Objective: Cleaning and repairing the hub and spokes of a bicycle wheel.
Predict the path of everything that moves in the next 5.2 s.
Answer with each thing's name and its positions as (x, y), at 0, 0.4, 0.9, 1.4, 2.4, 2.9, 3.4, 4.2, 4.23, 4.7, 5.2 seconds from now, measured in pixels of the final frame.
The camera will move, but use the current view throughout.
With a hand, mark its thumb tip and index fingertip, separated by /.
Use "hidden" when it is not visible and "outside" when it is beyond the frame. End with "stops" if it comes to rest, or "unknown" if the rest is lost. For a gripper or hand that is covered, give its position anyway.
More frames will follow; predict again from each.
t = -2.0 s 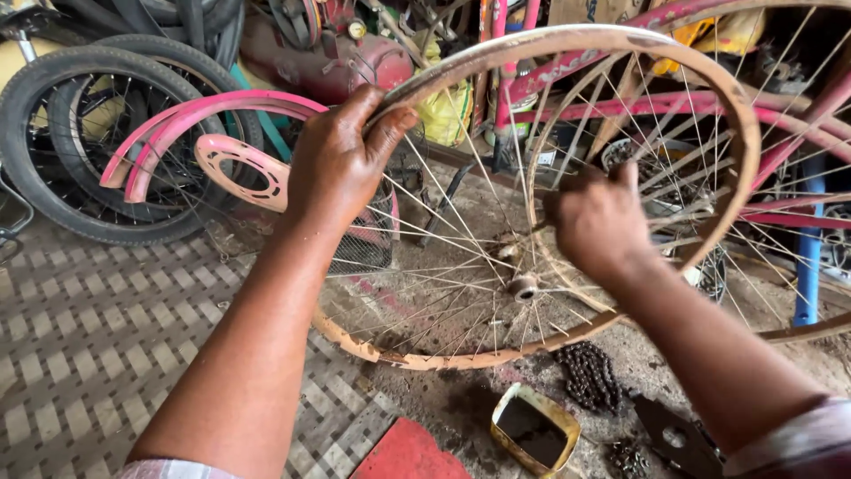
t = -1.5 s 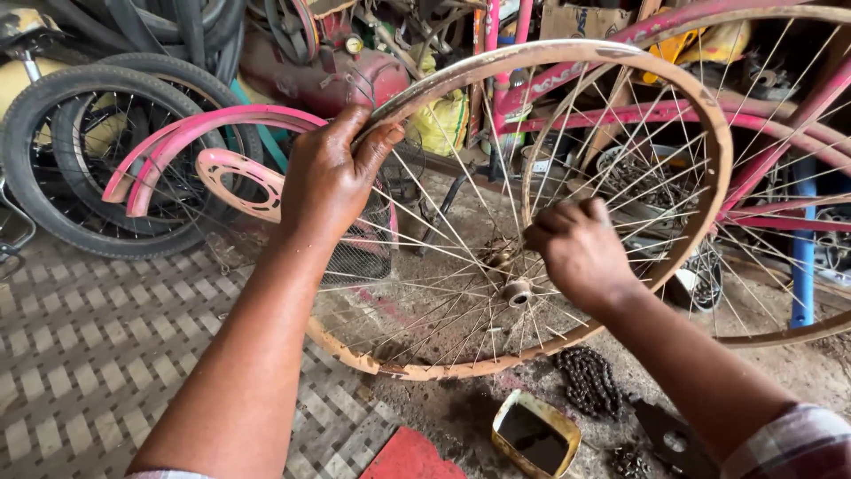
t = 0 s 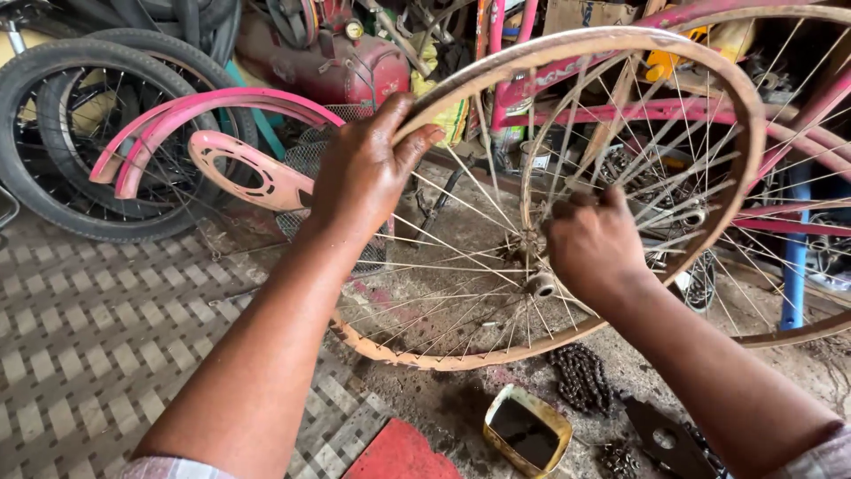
rusty spoked bicycle wheel: (535, 239) (540, 240) (528, 236) (506, 235) (507, 234) (504, 235) (487, 228) (478, 234) (475, 235) (451, 236) (426, 241)
stained cream toothbrush: hidden hidden (602, 222) (580, 256) (525, 247) (528, 248) (601, 270) (555, 426) (554, 424) (536, 426) (553, 405)
left hand: (439, 130)/(417, 114) (455, 131)/(433, 105) (408, 123)/(386, 122) (446, 70)/(433, 39) (428, 69)/(419, 43) (484, 256)/(477, 218) (498, 276)/(471, 262) (498, 277)/(469, 276) (496, 276)/(467, 276) (475, 264)/(440, 293) (435, 263)/(413, 294)
right hand: (567, 244)/(559, 243) (581, 233)/(575, 229) (649, 205)/(652, 196) (613, 246)/(608, 238) (555, 251)/(562, 251) (558, 251)/(564, 254) (629, 282)/(644, 287) (573, 428)/(577, 433) (571, 430)/(576, 434) (557, 446)/(566, 450) (554, 409)/(547, 400)

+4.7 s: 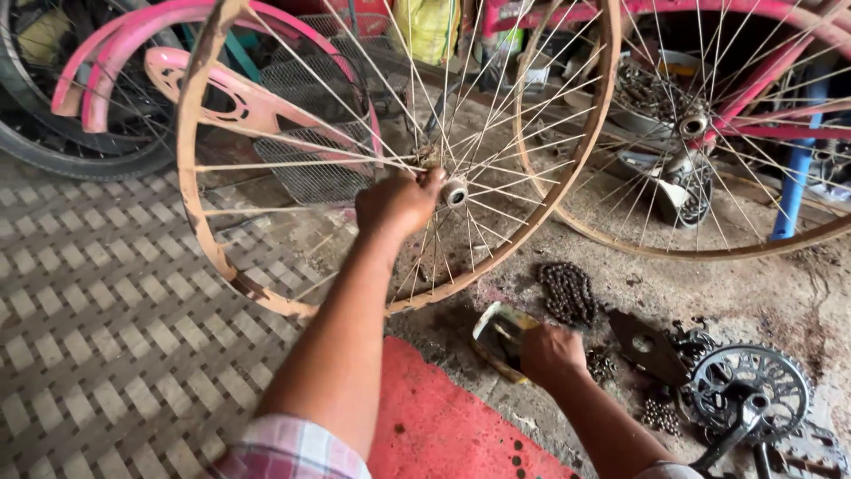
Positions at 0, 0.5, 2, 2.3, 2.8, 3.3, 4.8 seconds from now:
rusty spoked bicycle wheel: (419, 149) (392, 156) (423, 152) (422, 147) (421, 147) (414, 147) (410, 144)
stained cream toothbrush: (512, 338) (528, 318) (484, 167) (474, 171) (468, 225) (452, 247) (450, 221)
left hand: (444, 178)/(412, 212) (402, 179)/(383, 213) (413, 193)/(420, 184) (412, 195)/(418, 185) (417, 185)/(417, 180) (413, 189)/(408, 185) (420, 189)/(413, 179)
right hand: (531, 354)/(540, 358) (528, 321)/(522, 314) (479, 173)/(474, 173) (474, 176)/(468, 173) (465, 223)/(461, 225) (450, 242)/(445, 242) (446, 228)/(456, 234)

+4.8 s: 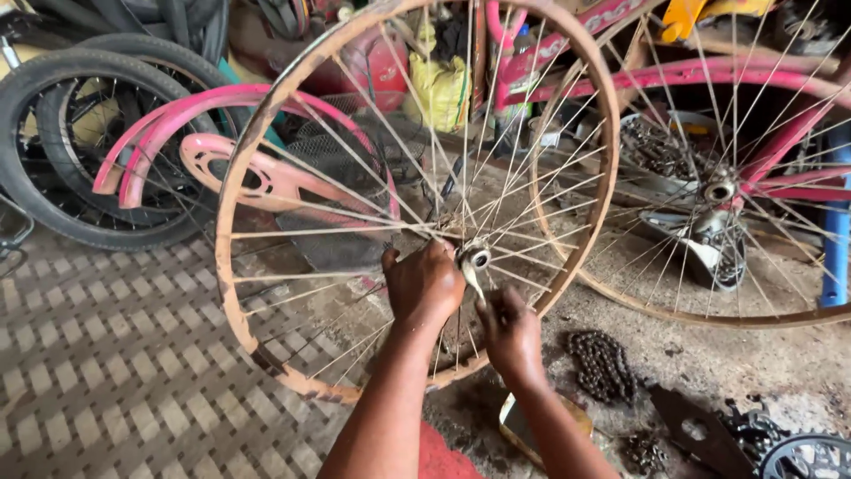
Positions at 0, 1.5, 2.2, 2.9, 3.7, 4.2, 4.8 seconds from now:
rusty spoked bicycle wheel: (439, 220) (430, 226) (430, 225) (435, 221) (430, 222) (416, 222) (410, 224)
stained cream toothbrush: (480, 294) (479, 273) (487, 293) (484, 276) (476, 288) (441, 310) (470, 294)
left hand: (449, 263)/(442, 252) (446, 273)/(438, 259) (446, 251)/(435, 257) (445, 261)/(431, 260) (451, 272)/(422, 261) (431, 259)/(420, 252) (422, 254)/(417, 258)
right hand: (477, 302)/(487, 308) (493, 280)/(495, 276) (493, 297)/(494, 295) (490, 282)/(486, 282) (473, 295)/(461, 295) (440, 313)/(433, 315) (467, 300)/(462, 303)

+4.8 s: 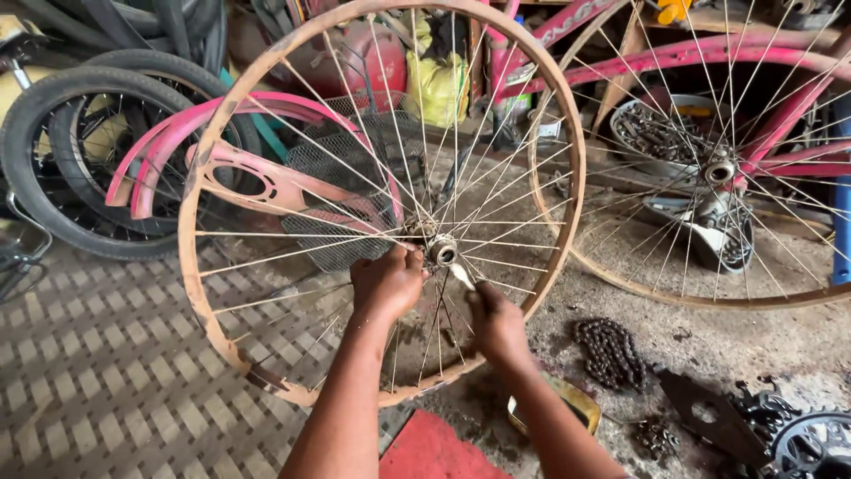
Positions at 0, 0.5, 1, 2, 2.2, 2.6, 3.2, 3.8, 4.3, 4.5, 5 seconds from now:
stained cream toothbrush: (469, 286) (451, 277) (470, 276) (464, 277) (475, 276) (506, 298) (593, 396) (584, 429) stops
left hand: (419, 249)/(415, 253) (433, 263)/(406, 261) (431, 266)/(404, 260) (425, 270)/(404, 259) (425, 269)/(404, 259) (421, 274)/(407, 263) (436, 266)/(419, 259) stops
right hand: (467, 292)/(463, 296) (458, 287)/(456, 282) (463, 285)/(461, 290) (467, 286)/(469, 291) (471, 284)/(469, 281) (514, 312)/(509, 307) (598, 384)/(596, 389) (613, 398)/(609, 390) (612, 391)/(603, 383) (607, 391)/(601, 375) (528, 289)/(521, 291)

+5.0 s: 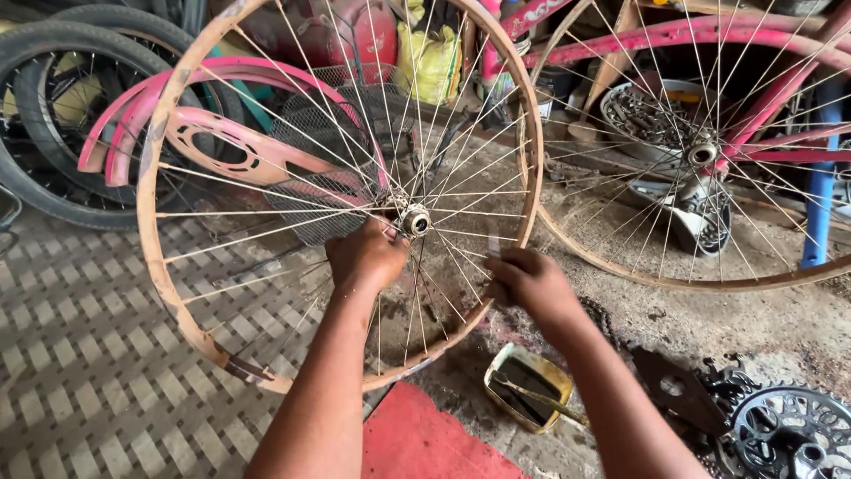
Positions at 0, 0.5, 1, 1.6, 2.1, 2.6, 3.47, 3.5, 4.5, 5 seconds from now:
rusty spoked bicycle wheel: (372, 196) (372, 195) (376, 197) (383, 190) (388, 192) (398, 193) (401, 195) (402, 195) (402, 192) (413, 193)
stained cream toothbrush: (539, 398) (539, 398) (539, 398) (539, 398) (539, 398) (539, 398) (539, 398) (539, 398) (515, 353) (507, 353)
yellow plastic tub: (528, 387) (528, 387) (528, 387) (528, 387) (528, 387) (528, 387) (528, 387) (528, 387) (516, 372) (490, 360)
thin scraper tool with pale handle: (495, 259) (439, 275) (406, 266) (426, 234) (446, 234) (493, 236) hidden hidden hidden hidden
left hand: (404, 242)/(390, 238) (397, 252)/(386, 235) (394, 251)/(388, 239) (386, 253)/(387, 236) (400, 243)/(394, 229) (415, 243)/(405, 234) (437, 243)/(411, 235) (437, 243)/(410, 235) (436, 242)/(415, 240) (442, 236)/(422, 226)
right hand: (496, 265)/(490, 267) (436, 249)/(418, 252) (418, 249)/(411, 254) (466, 244)/(472, 242) (482, 247)/(477, 247) (516, 252)/(499, 223) (536, 373)/(530, 361) (534, 379)/(526, 365) (538, 350)/(541, 349) (531, 368)/(527, 362)

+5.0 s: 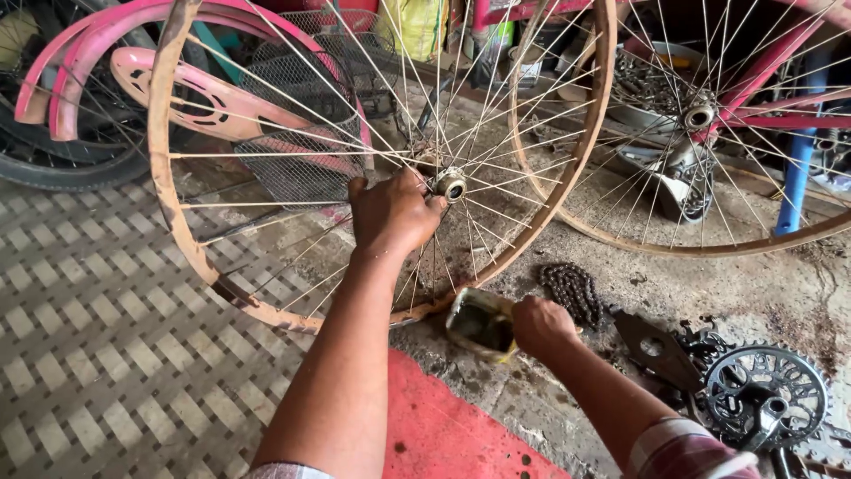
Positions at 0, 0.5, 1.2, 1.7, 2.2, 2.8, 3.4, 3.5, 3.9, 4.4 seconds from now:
rusty spoked bicycle wheel: (410, 149) (414, 149) (420, 147) (419, 146) (412, 145) (414, 143) (417, 144) (414, 145) (417, 154) (427, 170)
stained cream toothbrush: (503, 319) (501, 324) (496, 203) (493, 199) (476, 217) (482, 219) (494, 199) (482, 200) (460, 332) outside
yellow plastic tub: (483, 326) (485, 329) (498, 338) stops
left hand: (440, 197)/(418, 186) (443, 200)/(417, 195) (441, 205)/(419, 190) (432, 216)/(413, 181) (434, 208)/(416, 189) (431, 207)/(414, 191) (430, 214)/(417, 185) (434, 209)/(416, 181) (443, 195)/(423, 206) (417, 225)/(423, 221)
right hand: (519, 335)/(515, 329) (518, 329)/(509, 327) (516, 211)/(501, 202) (509, 211)/(495, 202) (492, 229)/(482, 225) (486, 236)/(483, 230) (521, 205)/(512, 208) (505, 216)/(504, 229) (450, 284)/(462, 262) (404, 359)/(405, 351)

